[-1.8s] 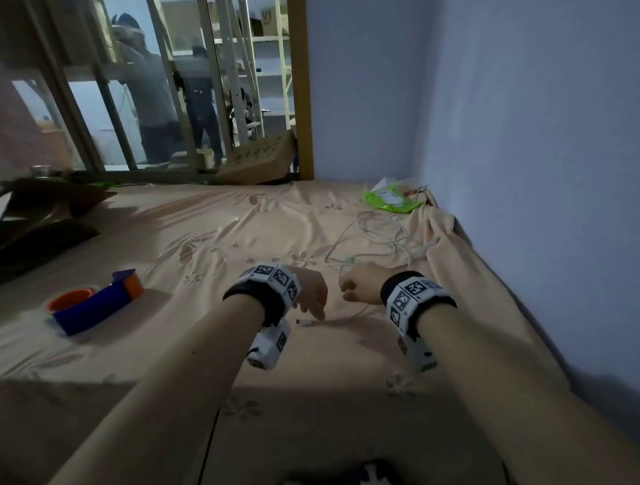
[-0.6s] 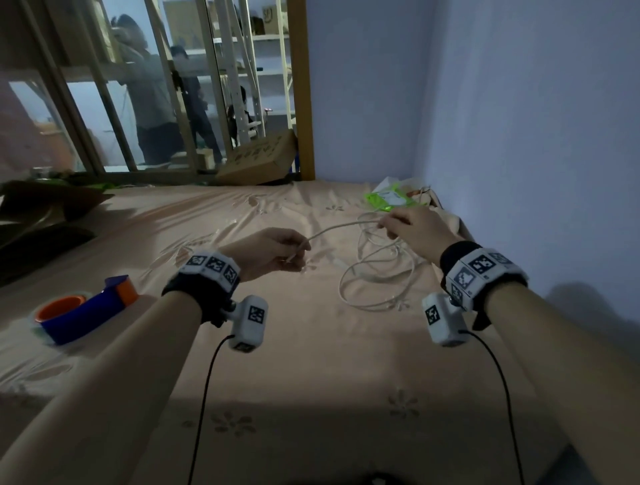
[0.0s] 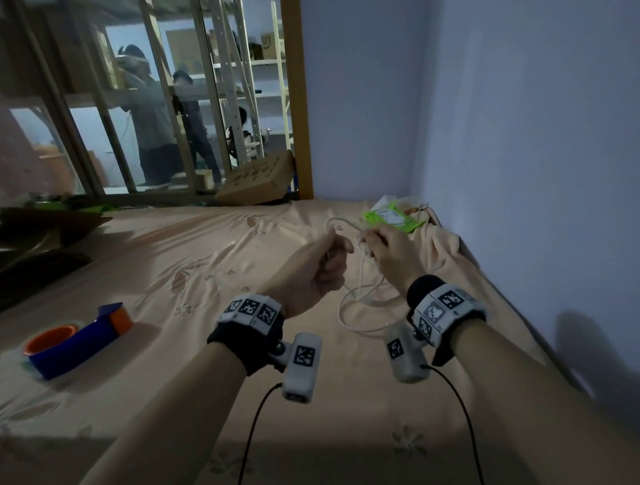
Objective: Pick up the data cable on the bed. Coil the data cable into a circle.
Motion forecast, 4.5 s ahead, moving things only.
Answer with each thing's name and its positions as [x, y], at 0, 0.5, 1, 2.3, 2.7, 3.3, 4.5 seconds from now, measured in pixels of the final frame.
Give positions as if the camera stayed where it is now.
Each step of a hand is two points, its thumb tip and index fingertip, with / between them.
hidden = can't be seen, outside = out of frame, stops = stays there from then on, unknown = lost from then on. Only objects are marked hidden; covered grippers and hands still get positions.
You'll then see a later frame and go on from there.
white data cable: [363, 280] [373, 277] [374, 264] [367, 285] [360, 290] [375, 275] [357, 273]
left hand: [332, 226]/[350, 251] [303, 157]/[339, 169] [343, 220]/[361, 230] [337, 248]/[336, 268] [336, 237]/[338, 257] [312, 223]/[328, 225] [321, 242]/[331, 260]
right hand: [366, 232]/[361, 243] [370, 273]/[362, 283] [338, 280]/[344, 288] [366, 231]/[365, 238] [358, 251]/[365, 269] [341, 292]/[343, 296] [325, 295]/[334, 302]

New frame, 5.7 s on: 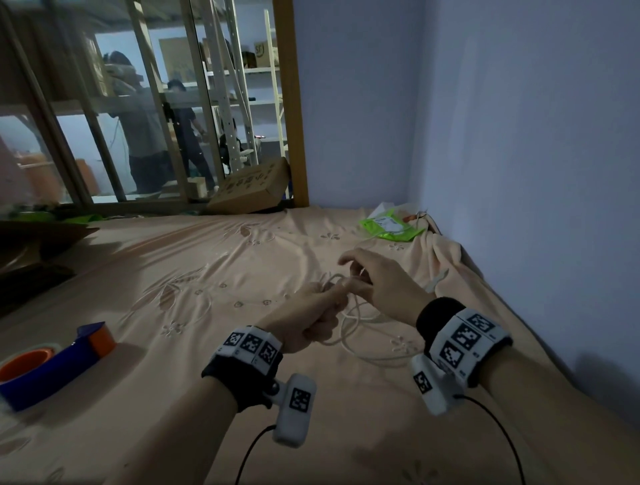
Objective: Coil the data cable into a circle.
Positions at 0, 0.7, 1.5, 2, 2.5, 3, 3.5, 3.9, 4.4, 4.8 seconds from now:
white data cable: [360, 318] [338, 310] [336, 295] [338, 295] [337, 289] [331, 272] [344, 304] [339, 289] [351, 313] [345, 288]
left hand: [351, 278]/[347, 301] [304, 259]/[308, 285] [305, 248]/[312, 270] [311, 250]/[319, 275] [303, 247]/[308, 274] [290, 245]/[308, 270] [333, 252]/[332, 278] [309, 249]/[319, 276] [340, 252]/[342, 282] [313, 251]/[319, 267]
right hand: [340, 282]/[339, 267] [336, 264]/[344, 287] [337, 244]/[346, 263] [348, 244]/[354, 268] [339, 239]/[349, 263] [358, 238]/[354, 256] [335, 237]/[344, 265] [357, 231]/[350, 262] [344, 261]/[354, 280] [360, 232]/[362, 259]

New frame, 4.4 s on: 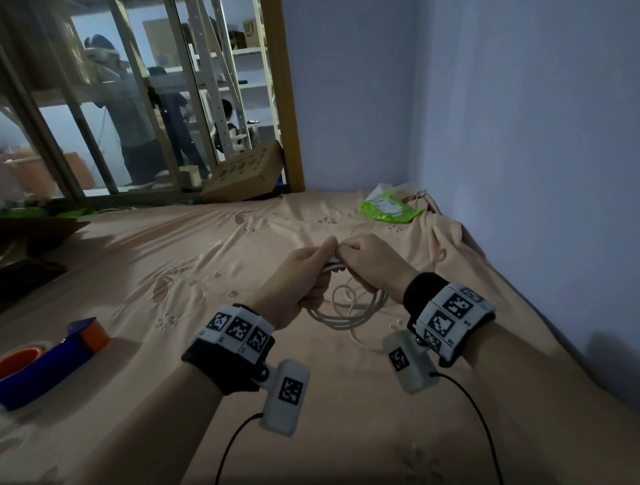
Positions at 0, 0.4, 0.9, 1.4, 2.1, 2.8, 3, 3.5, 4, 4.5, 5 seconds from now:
white data cable: [346, 300] [339, 274] [350, 292] [343, 266] [339, 264] [345, 274] [350, 279] [336, 258] [333, 255] [343, 269] [352, 281]
left hand: [332, 236]/[335, 268] [304, 236]/[310, 253] [334, 229]/[333, 267] [311, 222]/[319, 255] [299, 220]/[305, 250] [310, 222]/[315, 249] [328, 227]/[320, 256] [290, 207]/[296, 241] [287, 215]/[299, 246] [314, 224]/[320, 256] [323, 223]/[336, 255]
right hand: [337, 246]/[349, 266] [353, 214]/[356, 242] [334, 229]/[341, 249] [357, 213]/[364, 238] [358, 209]/[356, 239] [348, 211]/[353, 241] [348, 215]/[359, 241] [379, 200]/[356, 223] [393, 208]/[368, 219] [366, 199]/[350, 242] [348, 213]/[352, 246]

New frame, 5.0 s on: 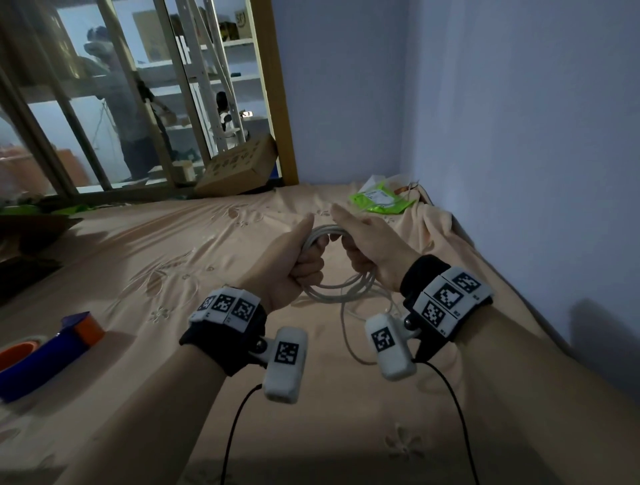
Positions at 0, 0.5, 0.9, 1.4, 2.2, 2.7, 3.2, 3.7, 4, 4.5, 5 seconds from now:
white data cable: [338, 270] [340, 263] [340, 268] [340, 266] [347, 285] [347, 284] [342, 265] [349, 274] [348, 261] [349, 276] [351, 278]
left hand: [309, 213]/[321, 244] [329, 239]/[341, 230] [324, 231]/[338, 229] [326, 225]/[345, 237] [335, 225]/[338, 249] [326, 232]/[335, 257] [308, 225]/[311, 246] [327, 218]/[329, 252] [313, 214]/[321, 242] [332, 212]/[330, 247] [331, 222]/[331, 257]
right hand: [333, 203]/[337, 236] [345, 199]/[338, 215] [340, 201]/[327, 216] [334, 200]/[325, 224] [335, 234]/[331, 239] [337, 224]/[344, 251] [349, 210]/[355, 243] [337, 211]/[338, 233] [350, 199]/[355, 231] [336, 212]/[351, 236] [344, 221]/[359, 241]

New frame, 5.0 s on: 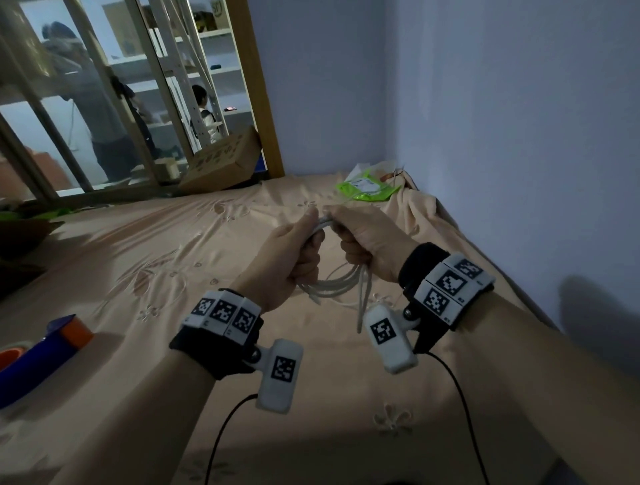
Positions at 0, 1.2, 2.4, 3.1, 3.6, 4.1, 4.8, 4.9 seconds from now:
white data cable: [335, 263] [331, 269] [269, 221] [275, 214] [271, 212] [293, 212] [292, 215] [290, 218]
left hand: [312, 209]/[313, 244] [312, 200]/[312, 241] [212, 176]/[222, 209] [215, 165]/[227, 201] [211, 166]/[229, 199] [236, 189]/[261, 211] [236, 194]/[262, 214] [234, 196]/[260, 215]
right hand: [325, 208]/[341, 227] [316, 209]/[328, 225] [385, 228]/[375, 240] [352, 229]/[345, 250] [344, 230]/[335, 256] [319, 226]/[332, 225] [323, 242]/[347, 250] [322, 233]/[331, 239]

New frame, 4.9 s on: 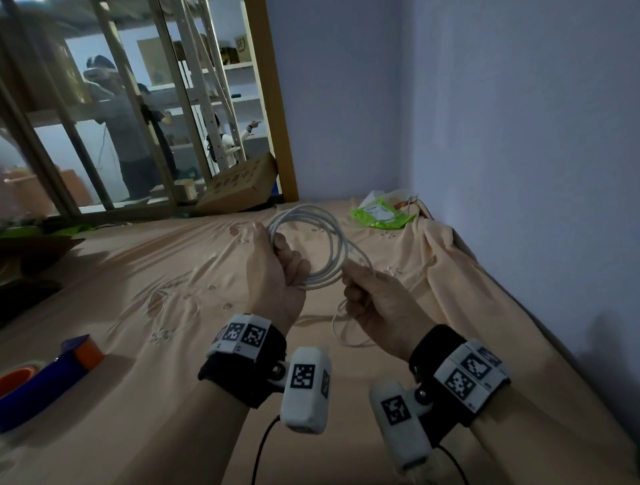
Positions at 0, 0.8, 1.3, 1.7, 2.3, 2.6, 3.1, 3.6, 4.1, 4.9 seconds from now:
white data cable: [311, 249] [316, 243] [355, 252] [386, 268] [381, 272] [383, 274] [389, 297] [378, 275] [384, 284] [377, 267]
left hand: [257, 225]/[282, 245] [274, 229]/[297, 247] [331, 215]/[338, 235] [366, 231]/[367, 252] [368, 239]/[375, 255] [371, 238]/[380, 252] [384, 239]/[392, 260] [356, 239]/[357, 253] [366, 238]/[372, 266] [349, 219]/[353, 251]
right hand: [342, 266]/[352, 272] [330, 230]/[324, 244] [356, 223]/[364, 242] [382, 233]/[392, 246] [390, 227]/[391, 250] [387, 234]/[392, 252] [376, 208]/[365, 258] [378, 222]/[385, 247] [365, 226]/[377, 256] [376, 211]/[377, 243]

